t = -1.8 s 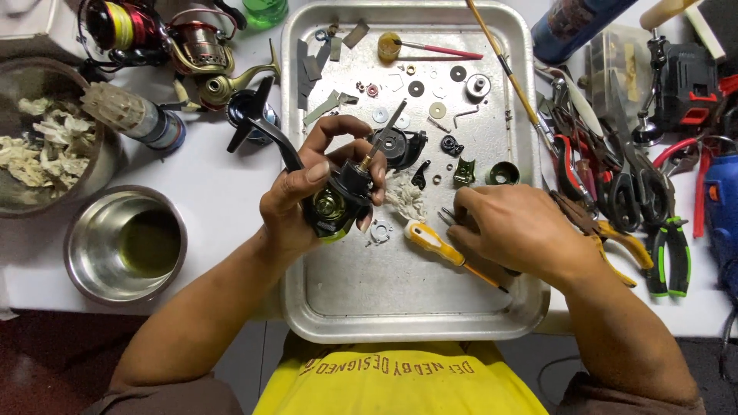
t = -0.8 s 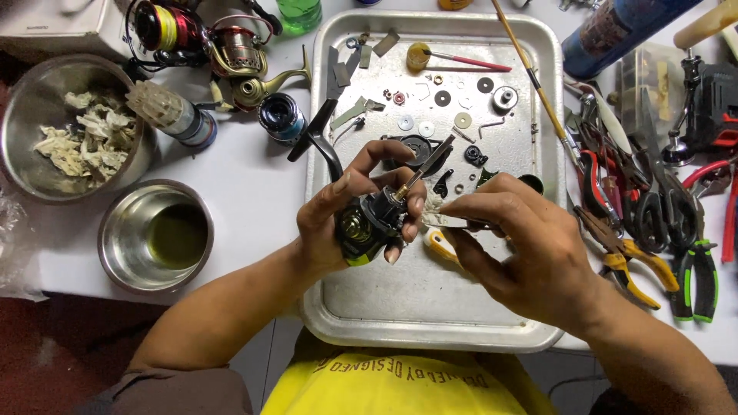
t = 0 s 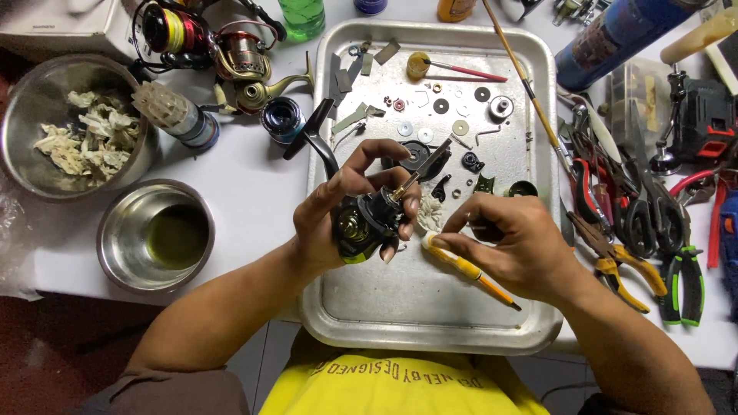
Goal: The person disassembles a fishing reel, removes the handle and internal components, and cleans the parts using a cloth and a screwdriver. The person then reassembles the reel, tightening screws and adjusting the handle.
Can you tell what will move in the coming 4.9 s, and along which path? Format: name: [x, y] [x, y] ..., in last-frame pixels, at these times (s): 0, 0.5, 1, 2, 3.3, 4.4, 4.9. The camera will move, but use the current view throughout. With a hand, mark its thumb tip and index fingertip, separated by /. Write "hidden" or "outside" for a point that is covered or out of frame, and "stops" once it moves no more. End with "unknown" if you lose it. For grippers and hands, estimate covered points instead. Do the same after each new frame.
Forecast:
black and green fishing reel body: [363, 221] [368, 229] [372, 230] [377, 230] [378, 230] [371, 209] [382, 234]
metal tweezers: [461, 228] [442, 227] [434, 230] [430, 226] [461, 222] [404, 272] [418, 271]
left hand: [351, 186]/[401, 160] [350, 191]/[407, 167] [358, 189]/[414, 169] [362, 185]/[417, 171] [366, 195]/[416, 168] [310, 160]/[393, 148] [391, 202]/[418, 171]
right hand: [435, 246]/[449, 243] [447, 233]/[444, 220] [446, 235]/[439, 213] [448, 234]/[437, 215] [463, 226]/[460, 209] [408, 280]/[408, 263] [440, 246]/[455, 231]

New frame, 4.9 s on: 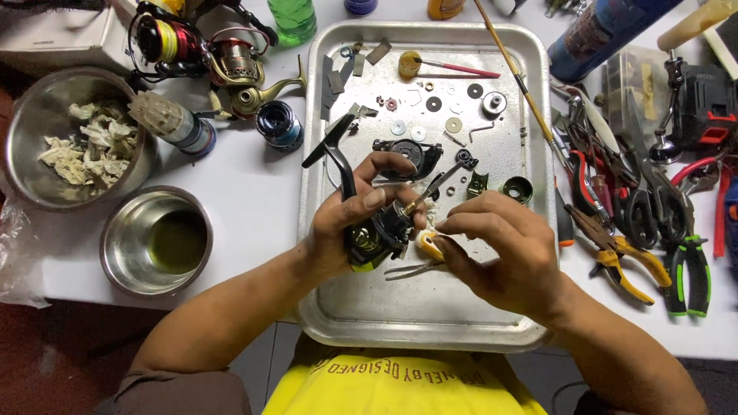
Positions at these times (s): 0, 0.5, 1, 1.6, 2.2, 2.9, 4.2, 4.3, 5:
left hand: [379, 201]/[407, 169] [389, 218]/[423, 177] [394, 210]/[424, 175] [382, 189]/[422, 177] [388, 195]/[419, 179] [378, 183]/[422, 170] [374, 179]/[424, 166] stops
right hand: [431, 244]/[444, 228] [426, 245]/[433, 228] [429, 237]/[433, 226] [424, 241]/[430, 225] [426, 238]/[433, 226] [427, 225]/[422, 230] [425, 226]/[423, 229] stops

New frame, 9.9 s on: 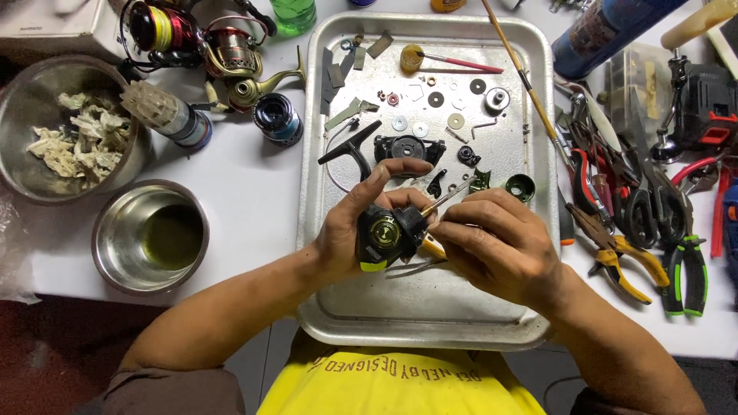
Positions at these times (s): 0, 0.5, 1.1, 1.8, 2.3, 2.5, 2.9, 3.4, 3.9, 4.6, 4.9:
black and green fishing reel body: [387, 232] [372, 223] [363, 214] [363, 215] [363, 216] [364, 216] [360, 213] [360, 218] stops
red and black needle-nose pliers: [586, 174] [586, 174] [586, 174] [586, 174] [596, 172] [594, 167] [614, 144] [650, 130] [655, 148] [453, 261] [453, 261]
left hand: [378, 171]/[429, 165] [346, 161]/[415, 151] [331, 155]/[399, 142] [328, 157]/[398, 142] [329, 157]/[400, 143] [328, 157]/[399, 142] [321, 150]/[395, 143] [313, 152]/[398, 141] [315, 151]/[399, 143] [315, 159]/[397, 141] [318, 161]/[400, 141]
right hand: [438, 223]/[434, 233] [451, 237]/[466, 227] [476, 207]/[488, 199] [622, 144]/[624, 140] [576, 172]/[600, 179] [570, 173]/[590, 188] [627, 147]/[626, 162] [671, 133]/[662, 147] [683, 155]/[627, 137] [462, 271]/[443, 280] [458, 266]/[448, 280]

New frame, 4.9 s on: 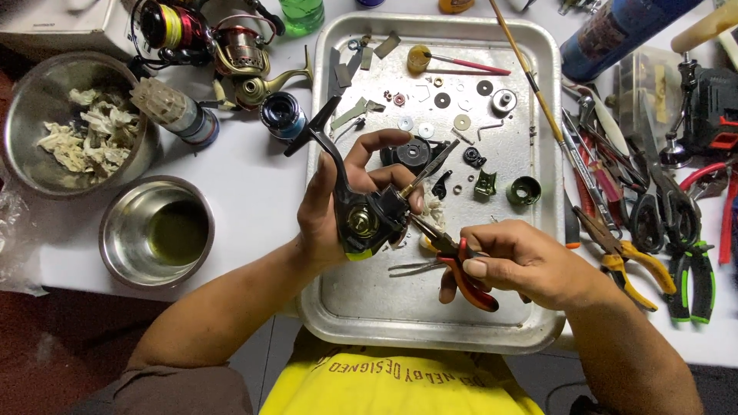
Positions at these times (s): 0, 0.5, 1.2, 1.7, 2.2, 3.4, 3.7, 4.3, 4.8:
black and green fishing reel body: [368, 219] [369, 220] [372, 221] [375, 225] [375, 225] [378, 229] [378, 228] [383, 230] [385, 238]
red and black needle-nose pliers: [458, 261] [461, 262] [463, 259] [468, 266] [466, 255] [474, 262] [473, 259] [480, 264] [479, 272]
left hand: [324, 159]/[406, 140] [326, 162]/[407, 141] [337, 170]/[408, 144] [371, 203]/[414, 150] [380, 206]/[422, 149] [385, 209]/[435, 161] [385, 210]/[435, 159] [394, 213]/[439, 168] [407, 225]/[448, 183]
right hand: [462, 267]/[451, 281] [464, 263]/[456, 281] [466, 265]/[473, 284] [471, 268]/[495, 281] [464, 274]/[457, 282] [473, 275]/[468, 302] [474, 274]/[472, 289] [475, 284]/[505, 289] [480, 293]/[501, 292]

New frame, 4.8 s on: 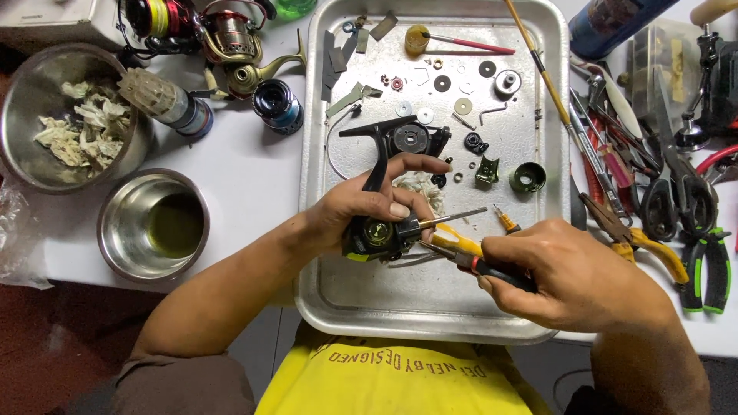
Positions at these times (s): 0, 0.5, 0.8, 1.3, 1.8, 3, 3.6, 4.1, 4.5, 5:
black and green fishing reel body: [379, 229] [379, 239] [378, 243] [376, 223] [367, 216] [366, 217] [373, 220] [375, 223] stops
red and black needle-nose pliers: [476, 265] [475, 273] [474, 279] [481, 264] [452, 258] [454, 255] [463, 252] [469, 256] [471, 258] [470, 249]
left hand: [401, 217]/[446, 171] [404, 229]/[448, 182] [409, 236]/[452, 189] [392, 206]/[442, 157] [365, 189]/[417, 130] [371, 194]/[422, 134] [383, 199]/[428, 145] [390, 206]/[437, 151] [395, 210]/[439, 156] [400, 203]/[432, 154]
right hand: [480, 285]/[502, 284] [478, 292]/[493, 295] [481, 297]/[510, 294] [485, 286]/[489, 281] [454, 269]/[442, 293] [455, 267]/[443, 283] [465, 271]/[476, 280] [472, 273]/[493, 279] [476, 272]/[493, 273] [472, 262]/[495, 264]

